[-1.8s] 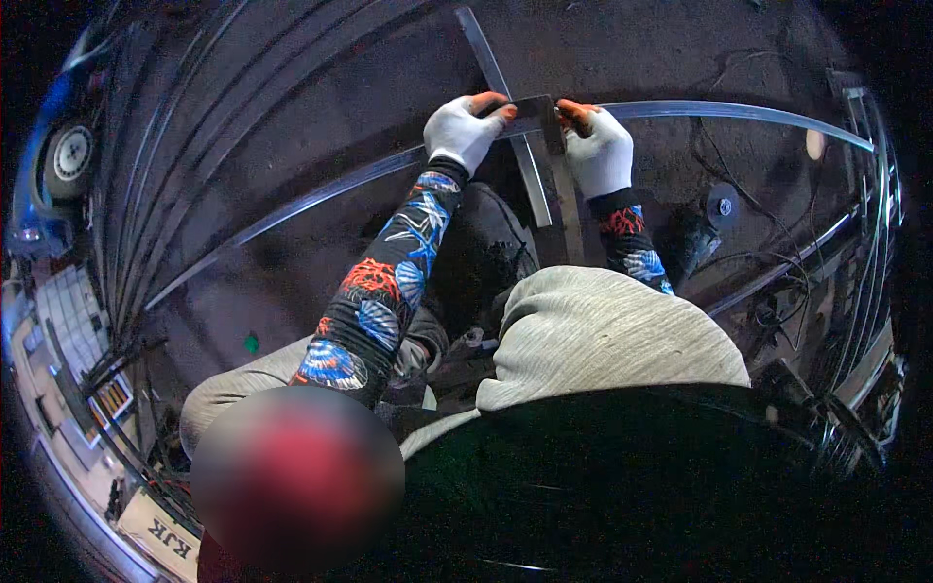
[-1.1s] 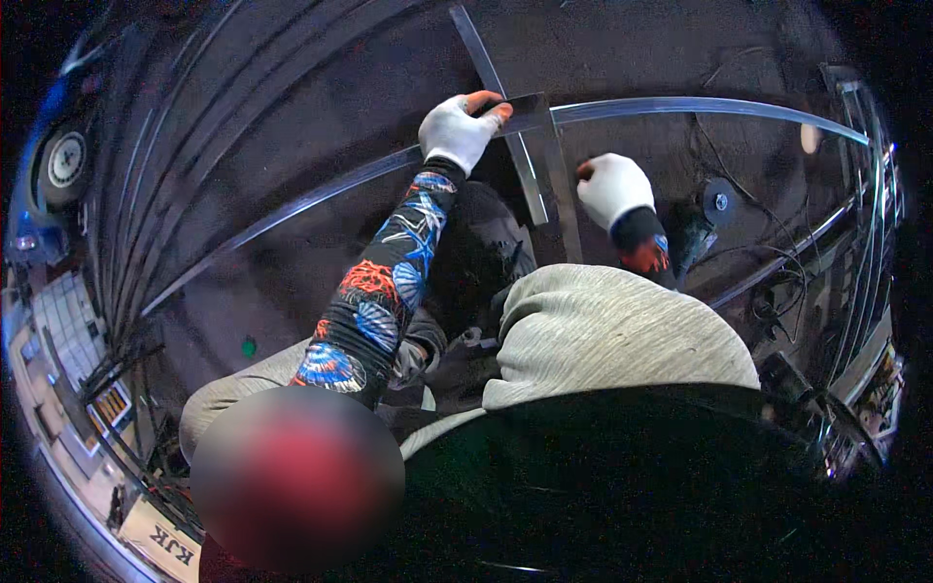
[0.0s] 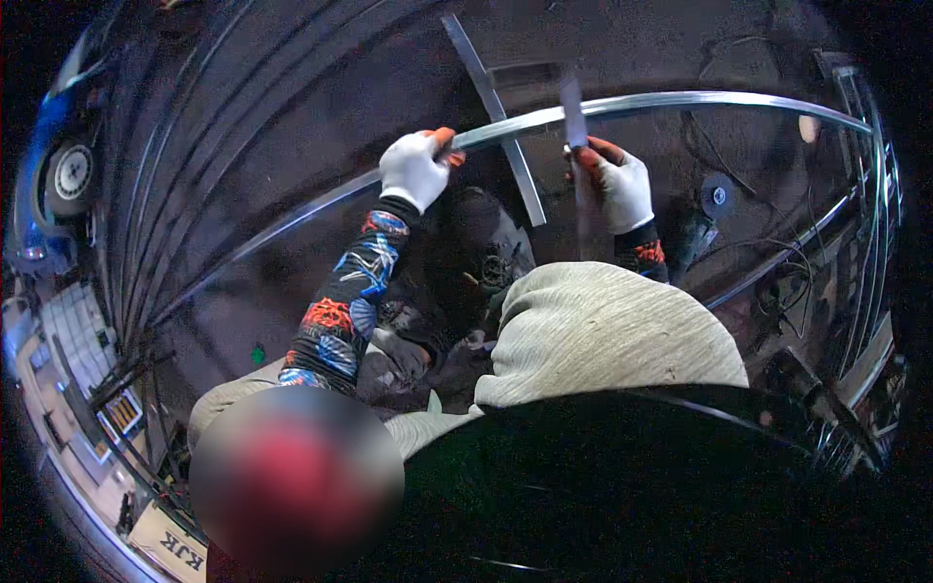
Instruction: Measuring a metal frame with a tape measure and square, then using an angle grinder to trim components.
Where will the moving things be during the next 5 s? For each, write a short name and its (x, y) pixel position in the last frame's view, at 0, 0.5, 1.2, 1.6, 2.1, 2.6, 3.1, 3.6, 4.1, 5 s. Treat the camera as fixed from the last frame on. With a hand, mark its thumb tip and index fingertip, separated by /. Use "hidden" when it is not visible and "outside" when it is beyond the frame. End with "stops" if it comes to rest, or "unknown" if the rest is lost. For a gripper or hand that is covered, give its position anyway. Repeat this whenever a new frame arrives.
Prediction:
metal try square: (574, 125) (539, 160) (541, 161) (543, 160) (544, 160) (545, 161) (546, 161) (601, 116) (538, 155) (548, 167)
small white chalk piece: (567, 149) (562, 155) (555, 164) (557, 145) (540, 116) (550, 138) (558, 159) (591, 132) (580, 140) (562, 154)
left hand: (453, 153)/(449, 135) (478, 119)/(476, 114) (483, 120)/(478, 114) (485, 120)/(479, 114) (488, 120)/(478, 113) (492, 120)/(482, 112) (492, 119)/(481, 111) (458, 162)/(446, 152) (474, 124)/(464, 114) (490, 126)/(484, 123)
right hand: (583, 152)/(577, 144) (546, 175)/(552, 168) (560, 167)/(560, 159) (563, 153)/(564, 140) (552, 125)/(552, 110) (547, 127)/(541, 110) (565, 164)/(562, 159) (613, 143)/(605, 126) (545, 166)/(544, 159) (567, 159)/(570, 149)

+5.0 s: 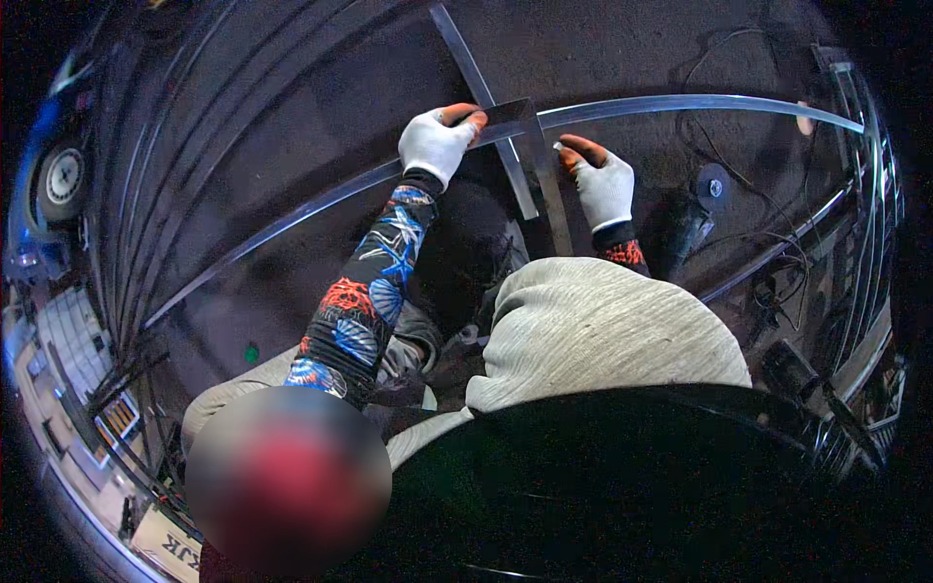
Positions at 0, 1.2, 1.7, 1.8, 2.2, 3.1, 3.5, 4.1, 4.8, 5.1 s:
metal try square: (542, 159) (545, 159) (530, 159) (555, 160) (595, 124) (598, 126) (621, 194) (593, 195) stops
angle grinder: (694, 219) (694, 219) (694, 219) (694, 219) (694, 219) (694, 219) (694, 219) (694, 219) (648, 240) (625, 237)
small white chalk piece: (557, 146) hidden hidden hidden (581, 142) (586, 141) hidden hidden hidden hidden
left hand: (483, 118)/(477, 115) (486, 120)/(472, 113) (465, 124)/(455, 120) (494, 117)/(484, 112) (473, 151)/(453, 139) (462, 144)/(454, 137) (469, 148)/(460, 135) (470, 153)/(463, 141) (562, 204)/(565, 188) (579, 274)/(576, 238)
right hand: (562, 151)/(565, 141) (549, 128)/(542, 107) (562, 179)/(562, 173) (574, 174)/(574, 167) (599, 148)/(591, 135) (604, 145)/(594, 135) (618, 216)/(614, 208) (666, 238)/(702, 222) (625, 234)/(668, 213) (580, 219)/(618, 183)

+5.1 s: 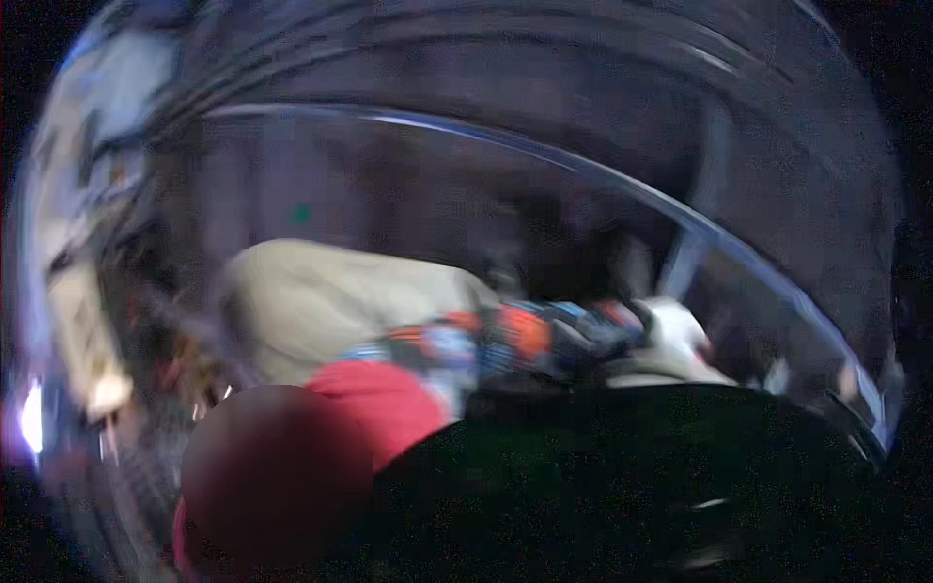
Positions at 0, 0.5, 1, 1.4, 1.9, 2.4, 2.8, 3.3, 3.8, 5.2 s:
angle grinder: (768, 381) (771, 357) (773, 320) (770, 329) (765, 315) (746, 299) (748, 301) (750, 303) (751, 306) (743, 311)
left hand: (693, 379)/(701, 350) (723, 351)/(730, 324) (724, 348)/(728, 317) (689, 359)/(707, 339) (700, 266)/(693, 240) (658, 202)/(651, 183) (660, 208)/(654, 187) (659, 207)/(655, 186) (660, 207)/(656, 187) (662, 212)/(655, 195)
right hand: (686, 330)/(726, 326) (691, 296)/(729, 286) (722, 356)/(713, 330) (774, 336)/(762, 316) (725, 331)/(727, 325) (692, 322)/(699, 327) stops

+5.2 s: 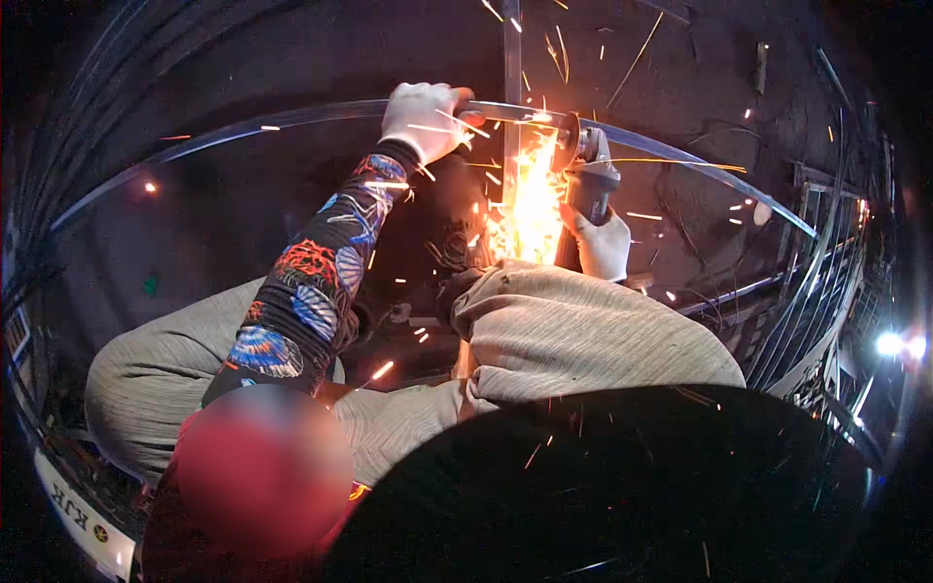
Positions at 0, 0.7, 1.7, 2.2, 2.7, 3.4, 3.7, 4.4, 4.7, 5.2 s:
long square metal tube: (493, 111) (491, 115) (503, 127) (507, 135) (515, 127) (525, 130) (525, 130) (510, 125) (523, 133) (522, 129)
angle grinder: (592, 188) (591, 188) (610, 199) (620, 206) (633, 211) (627, 214) (629, 212) (621, 203) (633, 198) (635, 205)
left hand: (481, 115)/(467, 101) (482, 121)/(465, 104) (493, 135)/(478, 114) (500, 143)/(482, 121) (491, 132)/(493, 110) (500, 140)/(503, 115) (502, 138)/(510, 114) (493, 135)/(492, 107) (503, 142)/(504, 117) (505, 140)/(502, 116)
right hand: (564, 210)/(577, 212) (566, 207)/(580, 208) (588, 225)/(598, 224) (596, 230)/(602, 228) (605, 236)/(616, 240) (606, 242)/(614, 239) (606, 237)/(616, 241) (594, 229)/(605, 234) (613, 223)/(622, 230) (613, 236)/(619, 236)

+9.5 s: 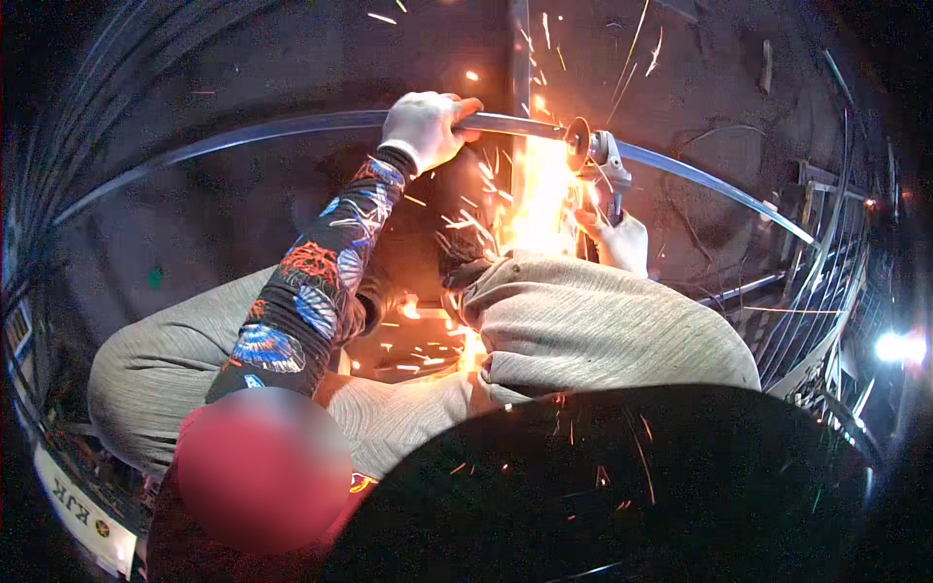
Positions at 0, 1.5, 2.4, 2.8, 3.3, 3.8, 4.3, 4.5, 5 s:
long square metal tube: (496, 122) (500, 128) (498, 130) (495, 134) (500, 123) (502, 126) (498, 126) (505, 126) (476, 123)
angle grinder: (608, 189) (617, 204) (601, 212) (598, 201) (601, 203) (604, 204) (609, 193) (602, 207) (633, 213)
left hand: (477, 134)/(478, 105) (475, 134)/(472, 113) (464, 135)/(475, 113) (474, 144)/(469, 123) (477, 133)/(476, 111) (476, 134)/(479, 111) (478, 137)/(473, 112) (483, 138)/(481, 111) (575, 256)/(568, 222)
right hand: (580, 216)/(589, 220) (591, 230)/(605, 228) (575, 237)/(589, 236) (577, 225)/(589, 227) (575, 231)/(590, 233) (577, 230)/(595, 233) (579, 216)/(592, 218) (576, 234)/(588, 237) (619, 209)/(608, 212)

